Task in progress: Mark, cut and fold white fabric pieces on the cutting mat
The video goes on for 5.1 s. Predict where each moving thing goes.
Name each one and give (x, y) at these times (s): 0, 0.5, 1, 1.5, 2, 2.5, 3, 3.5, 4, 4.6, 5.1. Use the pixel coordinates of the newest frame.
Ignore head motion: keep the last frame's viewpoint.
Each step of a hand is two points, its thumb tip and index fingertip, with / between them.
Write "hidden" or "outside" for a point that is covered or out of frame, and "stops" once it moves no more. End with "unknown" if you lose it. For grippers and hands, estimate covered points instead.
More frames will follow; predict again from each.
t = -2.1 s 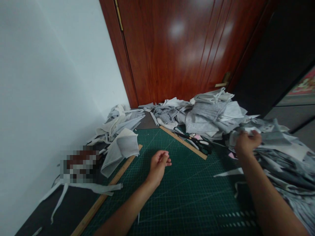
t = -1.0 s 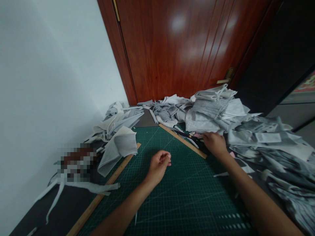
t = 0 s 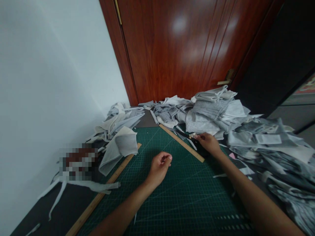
cream fabric piece: (194, 136) (181, 145) (166, 156) (170, 154) (169, 161) (170, 158) (172, 163) (175, 167) (177, 166) (176, 166) (177, 171)
short wooden ruler: (182, 143) (182, 143) (182, 143) (182, 143) (182, 143) (182, 143) (182, 143) (182, 143) (181, 143) (183, 145) (177, 161)
pink tailor's chalk: (198, 136) (186, 142) (176, 153) (178, 153) (181, 153) (179, 163) hidden hidden hidden hidden hidden
left hand: (173, 156)/(172, 158) (173, 156)/(169, 149) (166, 149)/(169, 151) (169, 154)/(171, 155) (161, 147)/(163, 152) (163, 158)/(165, 158) (173, 167)/(174, 166) (172, 168)/(173, 167) (174, 171)/(173, 161) (174, 172)/(172, 158) (178, 180)/(169, 171)
right hand: (195, 136)/(197, 139) (186, 139)/(185, 142) (180, 146)/(178, 151) (179, 148)/(177, 152) (175, 155)/(180, 155) (174, 176)/(177, 170) (174, 162)/(176, 169) (176, 161)/(175, 160) (185, 151)/(189, 150) (188, 149)/(188, 152) (185, 160)/(181, 161)

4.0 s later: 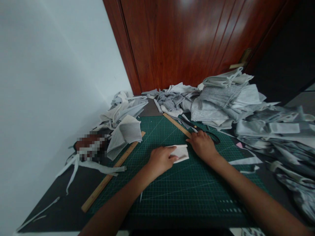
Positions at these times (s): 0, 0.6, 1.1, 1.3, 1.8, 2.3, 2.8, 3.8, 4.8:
cream fabric piece: (180, 153) (179, 153) (180, 157) (180, 159) (182, 159) (183, 157) (180, 155) (302, 122) (302, 122)
short wooden ruler: (185, 131) (187, 133) (180, 148) (179, 150) (178, 157) (175, 157) (184, 169) (184, 167) (178, 158)
pink tailor's chalk: hidden hidden hidden hidden hidden hidden hidden (245, 126) (203, 126)
left hand: (177, 158)/(177, 149) (177, 159)/(175, 145) (181, 166)/(172, 158) (181, 167)/(175, 150) (182, 167)/(180, 159) (181, 161)/(181, 157) (181, 166)/(183, 168) (185, 172)/(178, 166) (178, 155)/(177, 145)
right hand: (189, 139)/(192, 139) (192, 137)/(192, 140) (188, 148)/(184, 149) (190, 151)/(182, 150) (181, 152)/(180, 152) (181, 149)/(180, 150) (180, 147)/(178, 146) (260, 112)/(242, 117) (204, 124)/(203, 131)

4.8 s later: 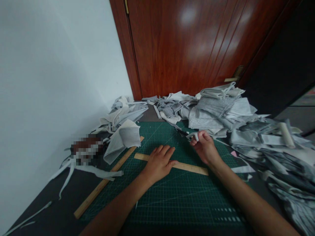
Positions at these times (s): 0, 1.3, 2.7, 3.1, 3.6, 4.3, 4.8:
short wooden ruler: (176, 165) (179, 171) (179, 171) (179, 171) (179, 171) (175, 183) (182, 180)
greyish white fabric strip: (193, 136) (168, 153) (174, 160) (172, 162) (174, 164) (156, 150) (156, 151)
left hand: (176, 162)/(175, 152) (183, 172)/(178, 161) (174, 165)/(170, 167) (169, 167)/(164, 161) (171, 172)/(175, 169) (160, 162)/(159, 155) (159, 166)/(159, 155)
right hand: (201, 132)/(201, 138) (184, 153)/(183, 155) (178, 157)/(178, 162) (180, 167)/(177, 158) (183, 172)/(177, 158) (178, 185)/(180, 183) (191, 183)/(189, 179)

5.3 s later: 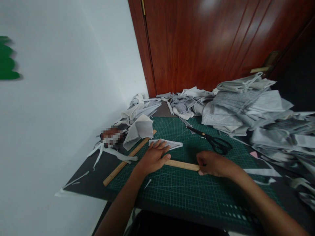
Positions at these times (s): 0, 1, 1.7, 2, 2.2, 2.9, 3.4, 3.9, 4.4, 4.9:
short wooden ruler: (192, 167) (189, 152) (192, 151) (189, 151) (189, 153) (191, 151) (192, 151) (192, 154) (190, 158) (188, 161)
greyish white fabric strip: (168, 144) (179, 153) (179, 154) (178, 155) (178, 154) (178, 155) (179, 155) (183, 158) (185, 163) (184, 165)
left hand: (167, 155)/(170, 148) (192, 187)/(188, 157) (195, 187)/(184, 161) (194, 185)/(186, 161) (193, 183)/(190, 163) (200, 192)/(195, 162) (200, 196)/(196, 163) (191, 173)/(183, 162) (182, 165)/(182, 159) (177, 161)/(180, 161)
right hand: (202, 172)/(202, 168) (194, 150)/(195, 155) (197, 151)/(195, 154) (195, 151)/(191, 156) (195, 152)/(190, 157) (195, 150)/(191, 153) (198, 151)/(192, 153) (197, 152)/(195, 156) (195, 158)/(193, 161) (195, 166)/(193, 165)

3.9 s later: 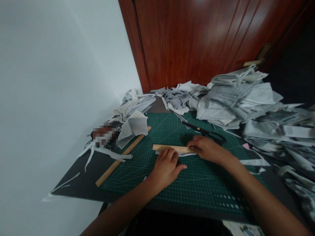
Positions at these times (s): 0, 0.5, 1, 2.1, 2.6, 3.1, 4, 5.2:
short wooden ruler: (187, 150) (185, 154) (184, 157) (180, 156) (183, 151) (187, 155) (185, 158) (182, 159)
greyish white fabric strip: (178, 154) (180, 158) (180, 161) (172, 147) (175, 148) (172, 145) (175, 150) (173, 151)
left hand: (187, 169)/(179, 158) (177, 161)/(178, 155) (173, 158)/(175, 157) (172, 158)/(178, 153) (172, 151)/(174, 146) (181, 161)/(184, 150) (174, 157)/(176, 157) (163, 154)/(168, 153)
right hand: (192, 147)/(190, 151) (190, 153)/(188, 156) (190, 161)/(189, 161) (182, 159)/(183, 159) (185, 148)/(185, 151) (187, 150)/(182, 151) (187, 157)/(180, 154) (188, 159)/(182, 156)

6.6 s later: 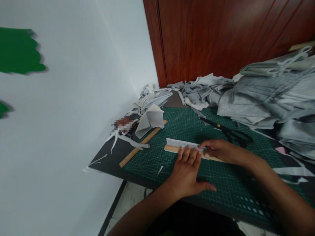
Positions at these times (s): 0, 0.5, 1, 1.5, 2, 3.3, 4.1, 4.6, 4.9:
greyish white fabric strip: (185, 145) (182, 149) (181, 148) (181, 149) (181, 149) (180, 148) (180, 150) stops
left hand: (219, 194)/(204, 152) (217, 201)/(201, 158) (212, 200)/(197, 157) (213, 201)/(196, 158) (209, 192)/(191, 157) (208, 194)/(190, 157) (211, 201)/(191, 158) (210, 200)/(191, 158) unknown
right hand: (203, 154)/(199, 153) (199, 160)/(197, 159) (197, 152)/(198, 155) (197, 152)/(198, 155) (198, 152)/(199, 154) (199, 153)/(198, 156) (198, 154)/(199, 158) (194, 151)/(196, 152) (195, 150)/(198, 154)

